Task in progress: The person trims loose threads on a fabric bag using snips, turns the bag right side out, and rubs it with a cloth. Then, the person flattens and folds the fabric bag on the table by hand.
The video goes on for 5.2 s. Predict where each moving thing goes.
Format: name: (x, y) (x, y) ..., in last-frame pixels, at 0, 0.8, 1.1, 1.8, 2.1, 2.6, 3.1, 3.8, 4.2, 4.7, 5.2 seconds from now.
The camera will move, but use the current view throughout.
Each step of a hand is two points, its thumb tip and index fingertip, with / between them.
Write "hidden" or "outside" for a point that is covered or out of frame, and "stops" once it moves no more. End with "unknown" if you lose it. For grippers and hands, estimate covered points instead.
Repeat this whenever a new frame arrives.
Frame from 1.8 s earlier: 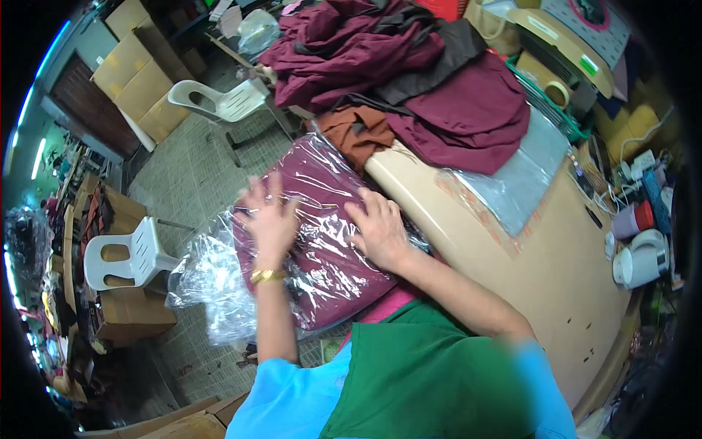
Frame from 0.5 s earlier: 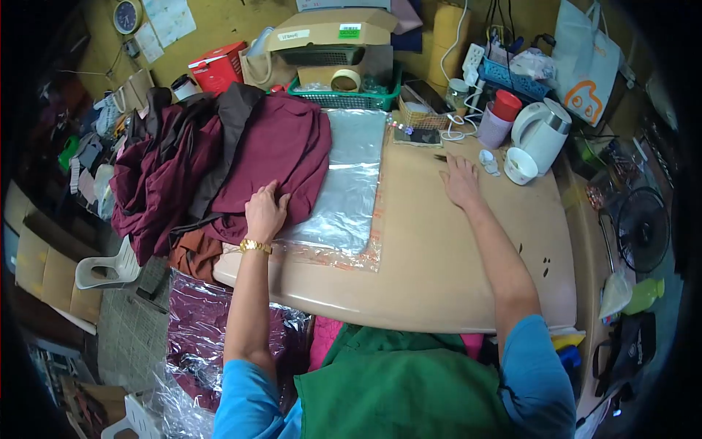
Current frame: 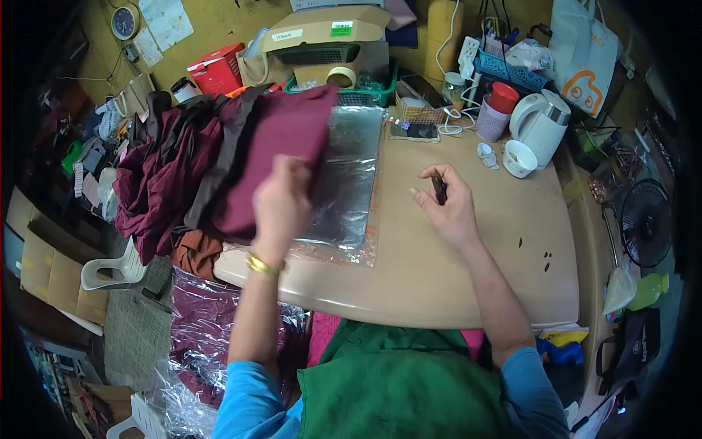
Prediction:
maroon fabric bag with dark lining: (269, 154) (427, 267) (422, 268) (443, 269) (467, 271) (448, 254) (450, 260) (456, 267) (454, 260) (465, 268) (467, 269)
black thread snips: (440, 188) (466, 237) (443, 245) (462, 228) (400, 210) (407, 243) (412, 258) (426, 250) (408, 264) (414, 269) (417, 268)
left hand: (304, 174)/(299, 165) (341, 249)/(338, 238) (385, 285)/(375, 246) (346, 183)/(342, 163) (376, 220)/(382, 206) (333, 227)/(342, 227) (368, 243)/(371, 238) (389, 261)/(390, 258) (379, 260)/(382, 255) (385, 268)/(386, 264) (385, 269)/(387, 264)
right hand: (419, 191)/(422, 181) (459, 246)/(459, 236) (434, 251)/(440, 237) (444, 235)/(450, 214) (378, 214)/(378, 206) (391, 243)/(399, 241) (394, 254)/(399, 249) (398, 245)/(399, 254) (398, 273)/(400, 252) (395, 272)/(410, 254) (398, 274)/(416, 252)

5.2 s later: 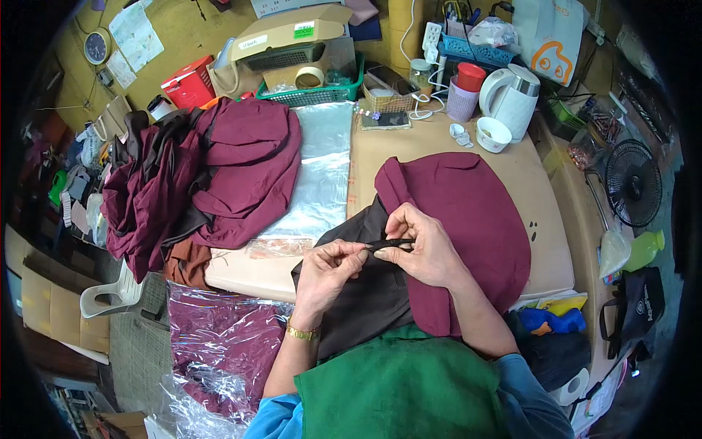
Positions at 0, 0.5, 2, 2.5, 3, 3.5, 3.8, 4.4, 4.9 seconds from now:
maroon fabric bag with dark lining: (444, 241) (451, 243) (414, 223) (425, 222) (419, 217) (405, 220) (403, 223) (377, 220) (360, 225)
black thread snips: (391, 244) (391, 245) (413, 230) (365, 235) (382, 234) (356, 244) (332, 255) (328, 255) (293, 267)
left hand: (365, 252)/(366, 248) (364, 252)/(368, 253) (303, 240)/(300, 257) (357, 243)/(355, 251) (321, 282)/(320, 291) (281, 259)/(298, 266) (319, 265)/(318, 270) (291, 267)/(291, 271) (284, 270)/(290, 280)
right hand: (378, 255)/(392, 232) (377, 241)/(393, 228) (411, 235)/(411, 223) (361, 235)/(361, 221) (384, 235)/(383, 227) (359, 250)/(354, 237) (336, 265)/(332, 248) (331, 262)/(330, 249) (301, 271)/(295, 259)

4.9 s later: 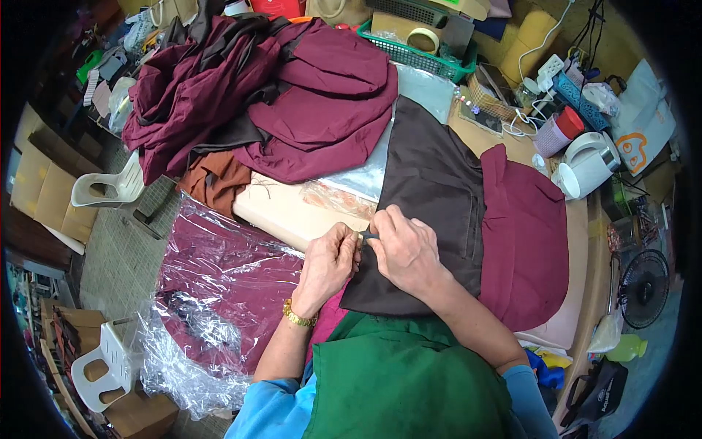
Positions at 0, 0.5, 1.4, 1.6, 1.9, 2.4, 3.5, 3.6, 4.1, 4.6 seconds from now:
maroon fabric bag with dark lining: (461, 219) (462, 222) (477, 222) (482, 223) (490, 227) (495, 230) (500, 211) (502, 210) (497, 220) (497, 222)
black thread snips: (370, 235) (370, 235) (448, 229) (454, 229) (466, 233) (437, 242) hidden hidden (429, 232) (432, 241)
left hand: (352, 232)/(353, 247) (355, 233)/(352, 249) (361, 222)/(354, 233) (302, 201)/(293, 190) (414, 242)/(407, 248) (395, 237)/(395, 249) (369, 257)/(366, 258) (383, 242)/(380, 236) (386, 288)/(380, 292) (396, 280)/(393, 277)
right hand: (375, 242)/(378, 227) (377, 245)/(382, 230) (443, 228)/(453, 213) (454, 228)/(460, 212) (460, 232)/(468, 216) (435, 251)/(442, 234) (477, 167)/(482, 162) (474, 166)/(474, 162) (428, 235)/(434, 228) (422, 229)/(437, 220)

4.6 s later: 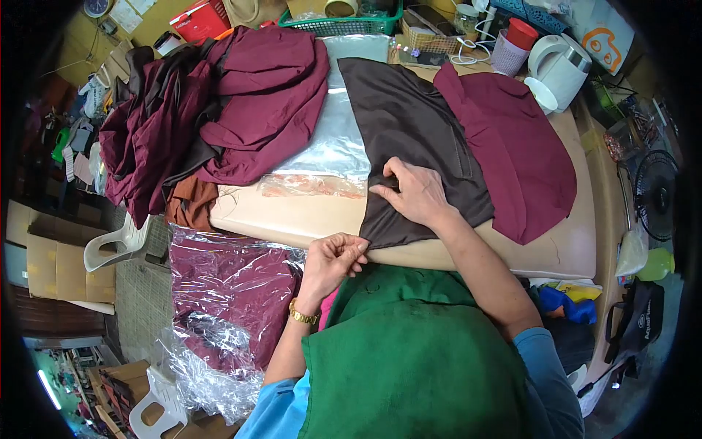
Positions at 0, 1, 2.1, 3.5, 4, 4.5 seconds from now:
maroon fabric bag with dark lining: (455, 156) (457, 146) (464, 155) (365, 135) (352, 155) (345, 163)
black thread snips: (387, 197) (386, 222) (447, 192) hidden (514, 134) (514, 134)
left hand: (363, 246)/(362, 244) (355, 238)/(356, 240) (338, 286)/(327, 296) (294, 316)/(284, 220) (419, 288)/(417, 275) (447, 238)/(434, 228)
right hand: (377, 187)/(392, 174) (400, 226)/(400, 218) (430, 196)/(443, 162) outside (474, 113)/(485, 104) (452, 152)/(447, 141)

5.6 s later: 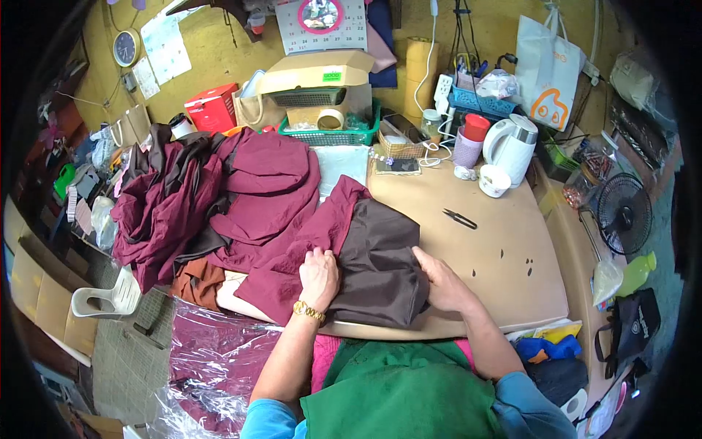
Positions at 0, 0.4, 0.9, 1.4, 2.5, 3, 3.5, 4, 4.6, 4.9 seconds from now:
maroon fabric bag with dark lining: (342, 255) (383, 249) (404, 268) (403, 250) (373, 236) (406, 224) (404, 233) (418, 237) (400, 260) (394, 251)
left hand: (334, 263)/(325, 257) (354, 232)/(360, 212) (392, 259)/(400, 249) (416, 294)/(412, 287) (391, 339)/(405, 318) (389, 286)/(377, 248) (384, 267)/(370, 252) (398, 268)/(384, 257) (392, 293)/(387, 285) (375, 280)/(372, 272)
right hand: (414, 281)/(397, 250) (371, 264)/(361, 231) (385, 263)/(367, 240) (376, 251)/(370, 224) (378, 242)/(372, 224) (416, 258)/(410, 238) (395, 260)/(394, 256) (450, 248)/(452, 246) (397, 315)/(395, 302) (383, 329)/(385, 304)

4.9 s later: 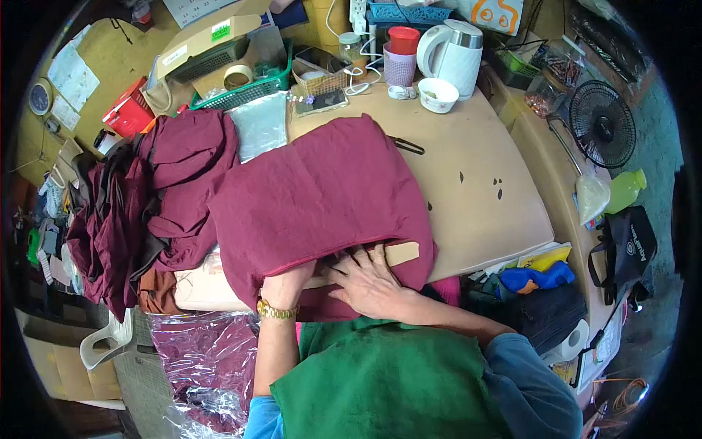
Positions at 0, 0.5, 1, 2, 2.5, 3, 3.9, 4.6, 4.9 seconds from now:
maroon fabric bag with dark lining: (324, 203) (325, 212) (324, 213) (329, 198) (351, 195) (351, 194) (353, 204) (359, 243) (361, 250)
left hand: (309, 242)/(306, 233) (338, 255)/(334, 246) (335, 217)/(323, 200) (287, 275)/(274, 273) (314, 272)/(297, 285) (308, 282)/(299, 286) (312, 283)/(298, 285) (279, 303)/(264, 294) (265, 224)/(245, 203)
right hand: (334, 295)/(330, 266) (334, 298)/(334, 263) (335, 298)/(331, 262) (384, 203)/(381, 197) (320, 277)/(322, 263) (328, 276)/(329, 273) (321, 286)/(322, 278) (473, 222)/(473, 215) (409, 157)/(410, 142)

